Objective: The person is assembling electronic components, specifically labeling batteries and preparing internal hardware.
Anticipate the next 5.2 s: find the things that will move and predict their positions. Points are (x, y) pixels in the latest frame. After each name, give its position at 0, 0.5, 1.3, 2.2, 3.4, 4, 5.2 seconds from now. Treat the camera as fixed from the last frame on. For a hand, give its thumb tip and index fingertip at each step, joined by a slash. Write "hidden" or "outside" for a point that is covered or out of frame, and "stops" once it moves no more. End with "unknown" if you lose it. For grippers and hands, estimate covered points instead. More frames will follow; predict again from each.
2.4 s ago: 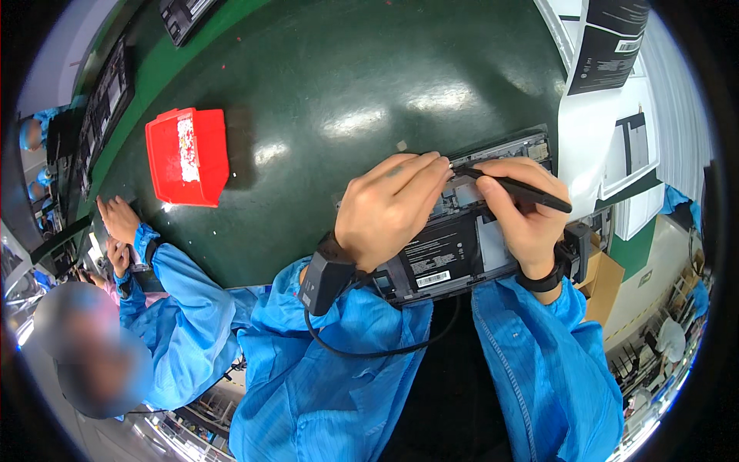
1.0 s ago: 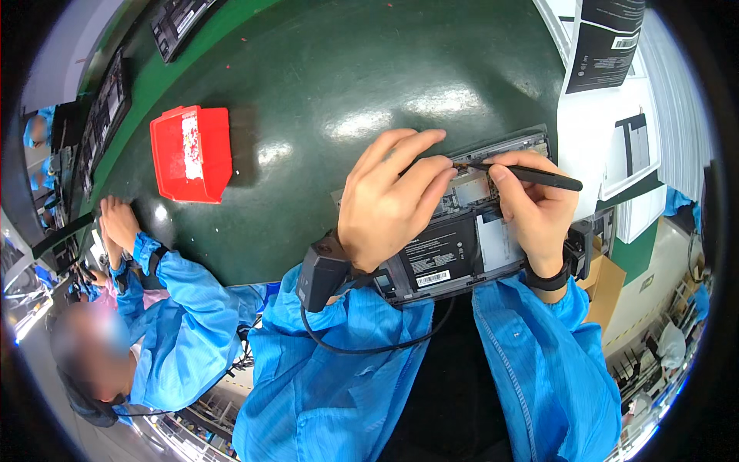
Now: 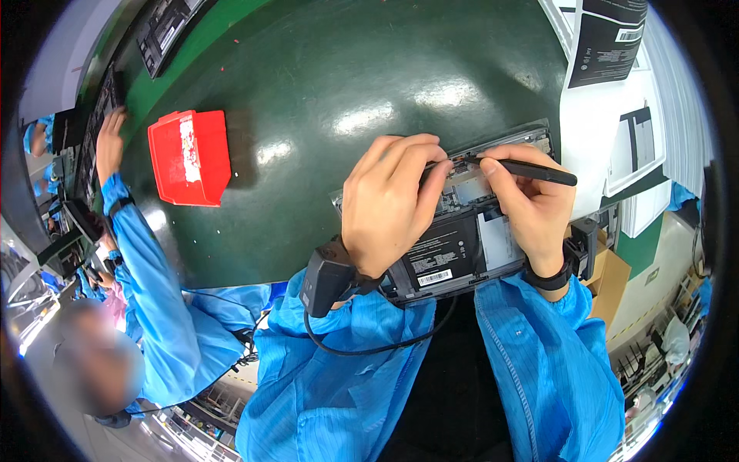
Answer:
open tablet chassis: (448, 217) (448, 217) (448, 218) (448, 221) (416, 68) outside outside
black tweezers: (527, 170) (529, 171) (525, 175) (515, 191) (656, 155) (625, 153) hidden
left hand: (441, 170)/(437, 158) (432, 193)/(452, 169) (430, 191)/(452, 167) (434, 197)/(443, 178) (313, 106)/(314, 67) (513, 26)/outside (625, 74)/(594, 1)
right hand: (486, 167)/(486, 155) (489, 165)/(490, 153) (484, 167)/(486, 159) (476, 182)/(478, 168) (646, 133)/(651, 112) (621, 145)/(625, 125) (602, 127)/(603, 119)

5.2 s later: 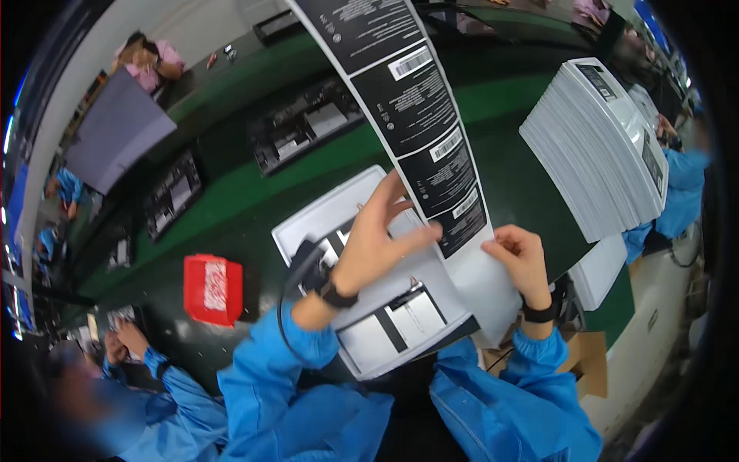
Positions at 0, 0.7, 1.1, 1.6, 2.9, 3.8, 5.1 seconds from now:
long strip of black labels: (421, 133) (440, 182) (433, 176) (453, 166) (453, 166) (453, 166) (422, 153)
black barcode label: (460, 223) (481, 267) (470, 266) (386, 268) (317, 266) (325, 252) (350, 240)
black barcode label: (439, 173) (459, 217) (452, 216) (413, 187) (413, 187) (413, 187) (444, 239)
black barcode label: (406, 102) (431, 158) (426, 160) (422, 140) (422, 140) (422, 140) (428, 175)
left hand: (434, 219)/(421, 178) (468, 222)/(475, 214) (462, 221)/(472, 214) (386, 293)/(374, 261) (289, 289)/(290, 272) (398, 288)/(395, 244) (426, 174)/(448, 168)
right hand: (482, 251)/(484, 244) (500, 240)/(501, 230) (502, 240)/(507, 236) (430, 275)/(436, 268) (353, 250)/(360, 253) (504, 220)/(508, 198) (478, 205)/(480, 196)

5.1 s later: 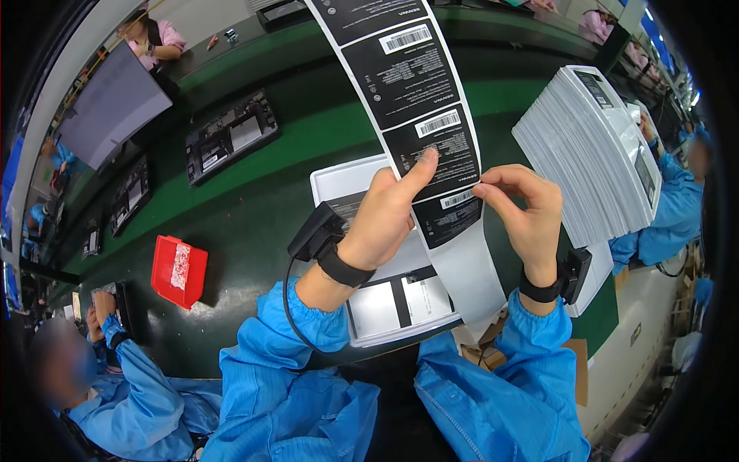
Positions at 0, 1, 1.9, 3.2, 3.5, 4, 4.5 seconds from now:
long strip of black labels: (425, 133) (409, 147) (437, 183) stops
white tray with two batteries: (387, 252) (387, 252) (387, 252) (387, 252) (387, 252) (395, 243) (327, 246)
black barcode label: (349, 208) (349, 208) (349, 208) (349, 208) (349, 208) (349, 208) (278, 225)
black barcode label: (448, 216) (416, 223) (362, 295) (386, 302) (394, 302) (387, 307) (315, 326)
black barcode label: (433, 150) (401, 153) (431, 126) stops
left hand: (430, 151)/(452, 149) (396, 157)/(427, 162) (360, 294)/(366, 298) (349, 319)/(363, 307) (398, 340)/(395, 300) (348, 272)/(335, 275) (267, 279)/(261, 287)
right hand: (481, 189)/(483, 181) (456, 195)/(460, 173) (406, 304)/(408, 274) (409, 305)/(409, 305) (473, 266)/(480, 254) (490, 249)/(493, 243) (425, 269)/(429, 247)

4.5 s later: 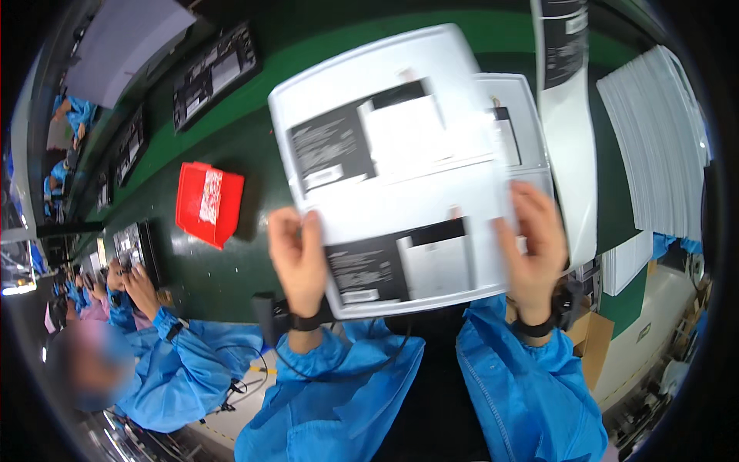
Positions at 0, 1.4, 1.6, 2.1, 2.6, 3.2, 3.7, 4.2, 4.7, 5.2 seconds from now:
long strip of black labels: (566, 110) (570, 132) (568, 133) (577, 136) (549, 115) (590, 81) (590, 81) (590, 81) (590, 81) (572, 108)
white tray with two batteries: (390, 179) (332, 198) stops
black barcode label: (330, 150) (283, 181) stops
black barcode label: (365, 273) hidden hidden (307, 265) stops
black barcode label: (563, 49) (579, 248) (578, 260) (574, 259) (645, 289) (468, 246) (450, 146) (445, 147) (438, 142) (444, 145)
black barcode label: hidden (574, 139) (571, 129) (578, 133) hidden hidden hidden hidden hidden (571, 183)
left hand: (311, 214)/(304, 224) (586, 202)/(593, 202) (589, 205)/(595, 207) (587, 212)/(596, 210) (564, 174)/(559, 166) (462, 247)/(456, 244) (390, 148)/(400, 131) (390, 161)/(417, 143) (469, 205)/(463, 143) (577, 140)/(586, 146)
right hand: (502, 221)/(510, 196) (617, 267)/(626, 260) (605, 250)/(613, 240) (602, 248)/(611, 242) (664, 286)/(662, 283) (507, 228)/(510, 204) (478, 139)/(477, 144) (475, 141)/(476, 144) (589, 249)/(581, 242) (597, 174)/(602, 161)

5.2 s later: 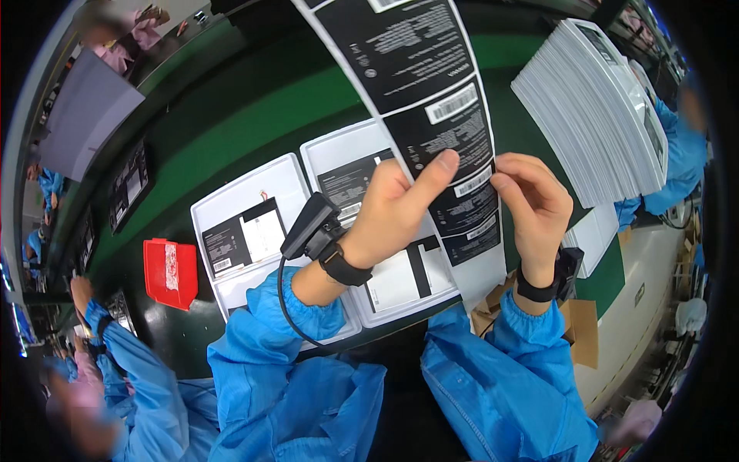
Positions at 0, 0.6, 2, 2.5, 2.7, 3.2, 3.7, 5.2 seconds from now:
long strip of black labels: (436, 133) (441, 135) (470, 183) stops
white tray with two batteries: (381, 222) (381, 222) (381, 222) (381, 222) (381, 222) (381, 222) (401, 212) (274, 267)
black barcode label: (349, 188) (349, 188) (349, 188) (349, 188) (349, 188) (349, 188) (349, 188) (225, 254)
black barcode label: (464, 199) (463, 207) (387, 331) (400, 278) (400, 278) (397, 278) (400, 272) (262, 335)
left hand: (450, 159)/(471, 159) (450, 166)/(471, 159) (380, 325)/(389, 304) (341, 286)/(350, 266) (337, 292)/(356, 272) (357, 299)/(372, 280) (433, 348)/(437, 304) (219, 299)/(208, 293)
right hand: (497, 180)/(499, 166) (494, 182)/(500, 175) (409, 316)/(411, 308) (428, 270)/(427, 273) (428, 269)/(427, 271) (436, 264)/(437, 260) (486, 220)/(493, 206) (453, 233)/(454, 219)

